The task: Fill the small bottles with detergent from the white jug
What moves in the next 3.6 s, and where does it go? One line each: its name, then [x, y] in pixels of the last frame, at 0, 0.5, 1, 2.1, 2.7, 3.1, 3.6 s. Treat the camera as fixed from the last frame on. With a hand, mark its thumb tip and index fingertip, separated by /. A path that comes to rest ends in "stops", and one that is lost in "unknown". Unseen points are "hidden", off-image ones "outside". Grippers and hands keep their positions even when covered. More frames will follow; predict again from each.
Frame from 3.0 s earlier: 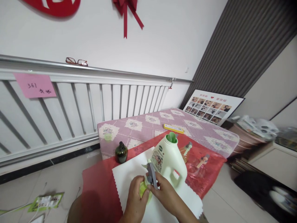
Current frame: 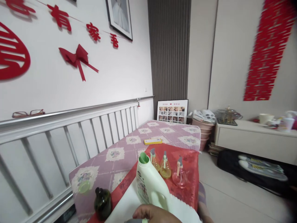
yellow-green spray bottle with grey trigger: [142, 221] outside outside outside outside outside outside
right hand: outside/[136, 220] [183, 181]/[179, 183] outside outside outside outside outside

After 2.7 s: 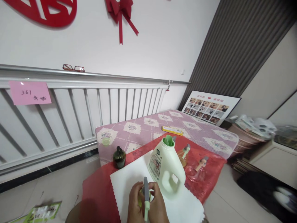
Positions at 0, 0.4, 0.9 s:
right hand: [141, 193]/[147, 191] [148, 197]/[141, 186] [142, 195]/[147, 192]

